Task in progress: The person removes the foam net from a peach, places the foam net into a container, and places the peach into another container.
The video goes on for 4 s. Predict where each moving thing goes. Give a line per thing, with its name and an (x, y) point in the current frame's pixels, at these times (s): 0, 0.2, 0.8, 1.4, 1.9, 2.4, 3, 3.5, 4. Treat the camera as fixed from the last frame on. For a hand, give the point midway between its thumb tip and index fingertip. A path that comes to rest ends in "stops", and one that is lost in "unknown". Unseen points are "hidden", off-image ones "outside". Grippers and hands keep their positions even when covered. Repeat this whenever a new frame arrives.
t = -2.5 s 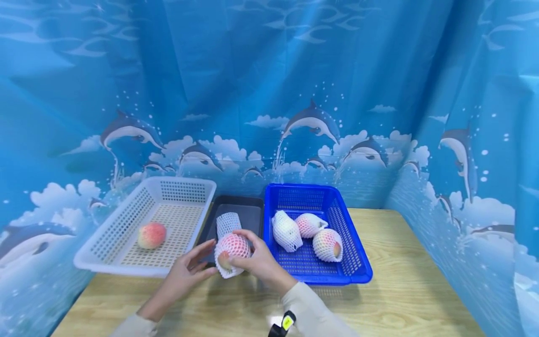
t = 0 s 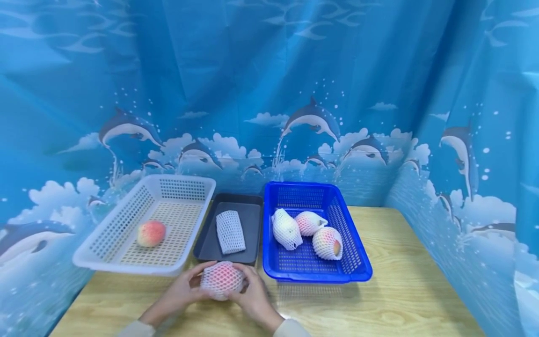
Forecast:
left hand: (213, 277) (214, 276) (212, 276) (213, 271) (206, 264) (189, 256) (179, 248) (181, 248) (194, 251)
right hand: (228, 279) (228, 278) (230, 279) (235, 275) (238, 269) (264, 254) (277, 251) (276, 251) (257, 256)

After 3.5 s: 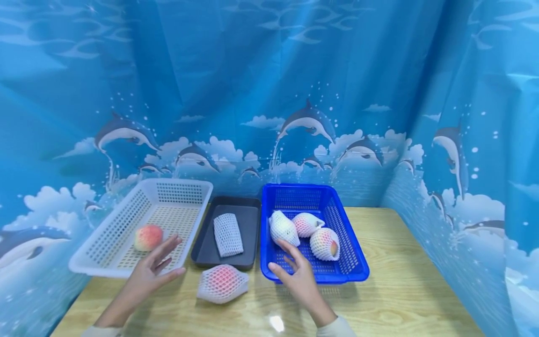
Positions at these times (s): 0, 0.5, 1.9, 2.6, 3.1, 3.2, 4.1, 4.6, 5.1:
pink and yellow peach: (221, 283) (221, 283) (221, 282) (220, 282) (222, 282) (222, 282) (226, 266) (239, 249) (249, 239)
white foam net: (222, 284) (222, 284) (221, 282) (220, 282) (222, 282) (222, 282) (224, 266) (236, 250) (248, 240)
left hand: (179, 251) (192, 254) (209, 275) (211, 276) (213, 276) (213, 276) (214, 258) (221, 240) (217, 229)
right hand: (274, 252) (255, 257) (226, 282) (224, 282) (226, 281) (225, 281) (227, 266) (239, 249) (251, 239)

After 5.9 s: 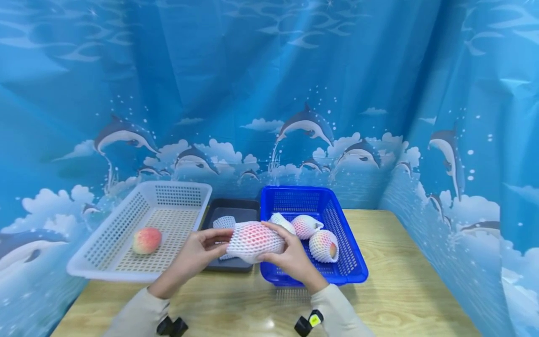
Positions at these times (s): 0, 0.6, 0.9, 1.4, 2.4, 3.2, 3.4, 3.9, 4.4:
pink and yellow peach: (255, 241) (251, 240) (248, 241) (240, 243) (230, 242) (200, 241) (193, 242) (175, 245) (152, 247)
white foam net: (254, 242) (254, 241) (254, 242) (250, 245) (247, 242) (251, 233) (251, 230) (249, 222) (235, 221)
left hand: (231, 239) (235, 239) (237, 240) (231, 244) (225, 240) (197, 237) (189, 238) (170, 240) (149, 241)
right hand: (258, 239) (261, 237) (261, 238) (257, 239) (262, 239) (267, 232) (266, 230) (261, 225) (249, 224)

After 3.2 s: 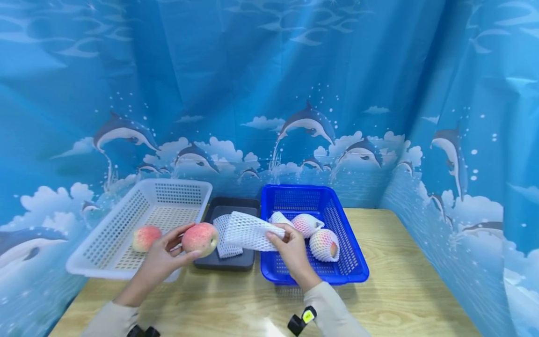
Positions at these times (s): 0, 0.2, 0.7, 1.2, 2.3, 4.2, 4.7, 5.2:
pink and yellow peach: (200, 240) (193, 241) (174, 243) (152, 246) (136, 253) hidden hidden hidden
white foam net: (252, 232) (251, 229) (249, 221) (236, 220) (219, 236) (215, 252) stops
left hand: (198, 236) (189, 237) (170, 239) (149, 240) (135, 247) unknown
right hand: (267, 231) (267, 229) (262, 224) (250, 223) (229, 244) (231, 252) (231, 249) (228, 245)

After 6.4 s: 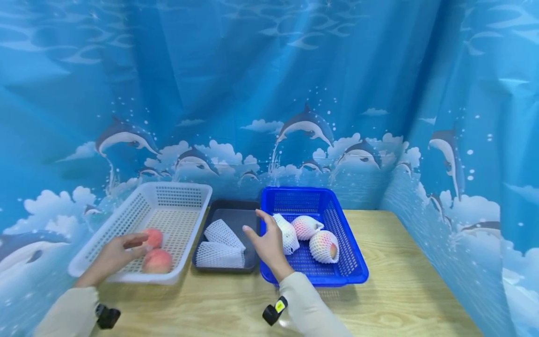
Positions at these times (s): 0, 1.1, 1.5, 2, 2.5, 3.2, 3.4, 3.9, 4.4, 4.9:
left hand: (150, 241) (189, 236) (205, 240) (217, 248) (222, 254) (222, 256) (222, 257) (221, 256) stops
right hand: (250, 218) (285, 208) (283, 214) (278, 226) (279, 232) (279, 234) (279, 234) (279, 232) (281, 220) (277, 222)

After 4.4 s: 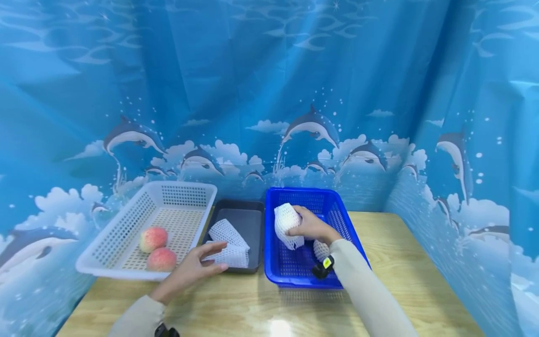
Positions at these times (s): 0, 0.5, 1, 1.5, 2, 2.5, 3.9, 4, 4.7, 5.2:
pale peach in white foam net: (288, 225) (283, 229) (265, 242) (238, 257) (228, 275) (225, 287) stops
left hand: (225, 254) (223, 253) (219, 255) (217, 263) (212, 277) (211, 285) (215, 281) (215, 281) (213, 281) (210, 280)
right hand: (286, 221) (281, 222) (262, 235) (236, 254) (226, 272) (223, 283) (229, 276) stops

